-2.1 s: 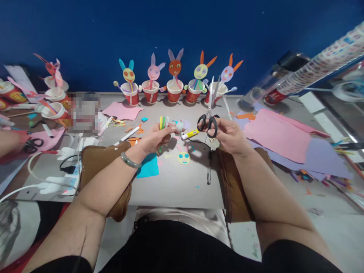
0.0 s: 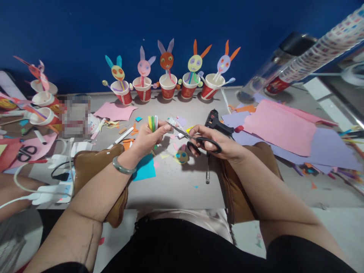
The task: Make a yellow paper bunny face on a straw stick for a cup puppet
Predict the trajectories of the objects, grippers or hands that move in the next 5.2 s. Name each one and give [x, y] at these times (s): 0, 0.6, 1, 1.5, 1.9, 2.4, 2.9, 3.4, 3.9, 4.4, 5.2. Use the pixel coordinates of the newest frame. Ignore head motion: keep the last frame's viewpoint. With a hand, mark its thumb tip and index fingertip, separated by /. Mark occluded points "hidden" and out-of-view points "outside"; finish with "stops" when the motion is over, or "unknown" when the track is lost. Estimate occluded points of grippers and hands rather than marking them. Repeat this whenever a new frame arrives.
black-handled scissors: [191, 138] [190, 139] [190, 139] [191, 139] [196, 135] [174, 174] [171, 176] stops
bundle of colored straws: [154, 127] [155, 128] [155, 128] [155, 128] [154, 128] [151, 127] [156, 130] [165, 138] [167, 139] [168, 139] [155, 126]
small clear tape roll: [172, 123] [175, 123] [173, 123] [174, 123] [174, 124] [172, 120] [177, 125] [185, 137] stops
left hand: [171, 124]/[170, 131] [172, 124]/[172, 132] [170, 123]/[172, 133] [171, 124]/[171, 132] [173, 124]/[171, 132] [167, 123]/[170, 128] [174, 128]/[174, 134] [188, 142]/[182, 148] [186, 143]/[182, 143] [186, 144]/[180, 142] [167, 135]/[165, 134]
right hand: [204, 145]/[192, 137] [204, 146]/[192, 137] [203, 145]/[193, 136] [202, 144]/[195, 135] [205, 141]/[201, 131] [185, 174]/[185, 174] [179, 174]/[179, 168] [186, 144]/[187, 143] [184, 142]/[185, 141] [187, 138]/[186, 139] [192, 132]/[192, 135]

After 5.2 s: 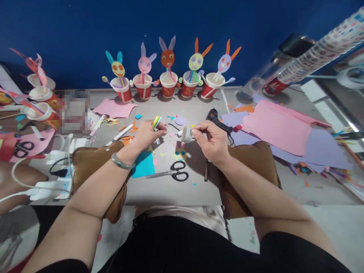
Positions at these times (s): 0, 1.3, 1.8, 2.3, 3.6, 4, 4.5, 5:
bundle of colored straws: [155, 124] [164, 134] [166, 138] [159, 128] [157, 128] [157, 132] [153, 126] [157, 123]
left hand: [167, 133]/[165, 132] [163, 137]/[161, 138] [161, 139]/[159, 141] [157, 131]/[157, 133] [152, 129]/[152, 131] [153, 135]/[151, 137] [152, 132]/[154, 132] [165, 126]/[165, 129]

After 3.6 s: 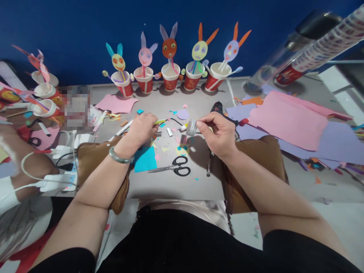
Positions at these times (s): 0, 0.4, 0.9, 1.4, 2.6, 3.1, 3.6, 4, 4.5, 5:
bundle of colored straws: [159, 123] [159, 127] [155, 121] [158, 118] [151, 110] [155, 120] [157, 122] [152, 113] [160, 116] [172, 126]
small clear tape roll: [191, 127] [191, 128] [191, 127] [185, 132] [184, 133] [188, 131] [188, 130] [189, 129] [188, 130] [182, 137]
left hand: [154, 125]/[154, 126] [155, 130]/[153, 133] [154, 127]/[156, 127] [167, 121]/[166, 124] [157, 114]/[157, 115] [149, 119]/[150, 120] [152, 124]/[152, 124] [150, 118]/[150, 118] [172, 118]/[168, 123] [183, 134]/[183, 132]
right hand: [198, 122]/[198, 126] [197, 122]/[197, 126] [197, 122]/[197, 126] [188, 127]/[191, 130] [187, 128]/[190, 131] [189, 126]/[192, 128] [190, 125]/[193, 127] [192, 123]/[195, 126] [190, 125]/[193, 127] [184, 131]/[187, 135]

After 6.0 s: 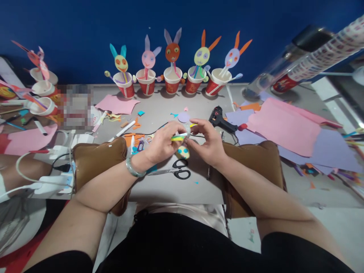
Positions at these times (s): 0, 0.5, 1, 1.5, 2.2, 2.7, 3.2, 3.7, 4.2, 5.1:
bundle of colored straws: [178, 138] [177, 137] [176, 135] [174, 133] [176, 138] [176, 143] [180, 140] [178, 143] stops
small clear tape roll: [187, 130] [188, 136] [191, 135] [191, 134] [196, 134] [195, 141] [193, 143] [190, 147] [190, 149] [190, 152]
left hand: [184, 135]/[185, 137] [185, 135]/[185, 136] [186, 134]/[185, 135] [191, 131]/[184, 137] [186, 131]/[185, 134] [185, 131]/[185, 137] [188, 132]/[184, 140] [191, 134]/[185, 143] [190, 134]/[184, 145] [188, 138]/[183, 148]
right hand: [184, 139]/[188, 122] [183, 140]/[180, 125] [184, 139]/[183, 132] [189, 134]/[188, 135] [201, 129]/[197, 131] [198, 141]/[196, 143] [195, 147]/[192, 148] [191, 148]/[190, 152] [190, 152]/[190, 153] [190, 155]/[189, 156]

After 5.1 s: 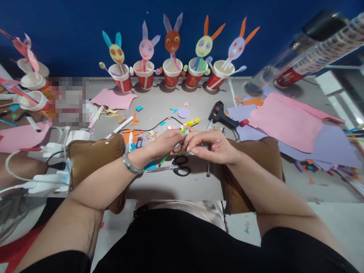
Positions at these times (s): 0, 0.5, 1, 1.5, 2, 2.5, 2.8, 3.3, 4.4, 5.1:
bundle of colored straws: [177, 142] [180, 129] [184, 132] [185, 131] stops
small clear tape roll: [191, 149] [193, 133] [200, 135] [201, 135] [199, 136] [198, 134] [198, 134] [199, 133] stops
left hand: [189, 134]/[183, 144] [184, 129]/[185, 137] [184, 133]/[184, 141] [183, 135]/[186, 138] [181, 134]/[182, 135] [180, 132]/[180, 133] [180, 132]/[181, 135] [182, 129]/[183, 137] stops
right hand: [190, 152]/[190, 153] [192, 129]/[194, 133] [188, 133]/[190, 137] [188, 133]/[189, 137] [188, 131]/[189, 135] [181, 130]/[195, 126] [181, 129]/[194, 126] [188, 129]/[195, 127] [187, 129]/[196, 130] [182, 128]/[196, 127]

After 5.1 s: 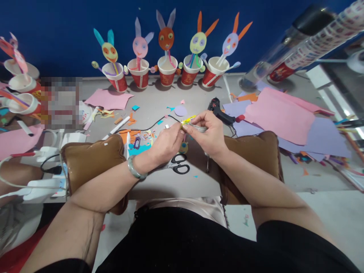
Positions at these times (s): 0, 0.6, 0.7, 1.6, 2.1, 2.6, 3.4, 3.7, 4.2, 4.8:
bundle of colored straws: [183, 127] [182, 125] [181, 124] [171, 116] [173, 116] [174, 118] [174, 128] [175, 128] [177, 134] [178, 132]
small clear tape roll: [198, 129] [197, 130] [196, 130] [200, 127] [195, 130] [185, 129] [184, 129] [185, 129] [191, 125] [190, 126]
left hand: [181, 129]/[183, 136] [184, 125]/[182, 137] [184, 125]/[181, 135] [174, 111]/[177, 125] [175, 116]/[174, 126] [177, 114]/[179, 126] [175, 116]/[178, 128] [178, 118]/[181, 128] [188, 123]/[185, 129] [189, 122]/[188, 130]
right hand: [180, 126]/[194, 125] [185, 131]/[192, 125] [186, 133]/[192, 126] [187, 125]/[191, 122] [187, 128]/[185, 129] [188, 124]/[189, 128] [185, 123]/[189, 128] [186, 122]/[190, 126] [190, 121]/[193, 124] [189, 122]/[191, 125]

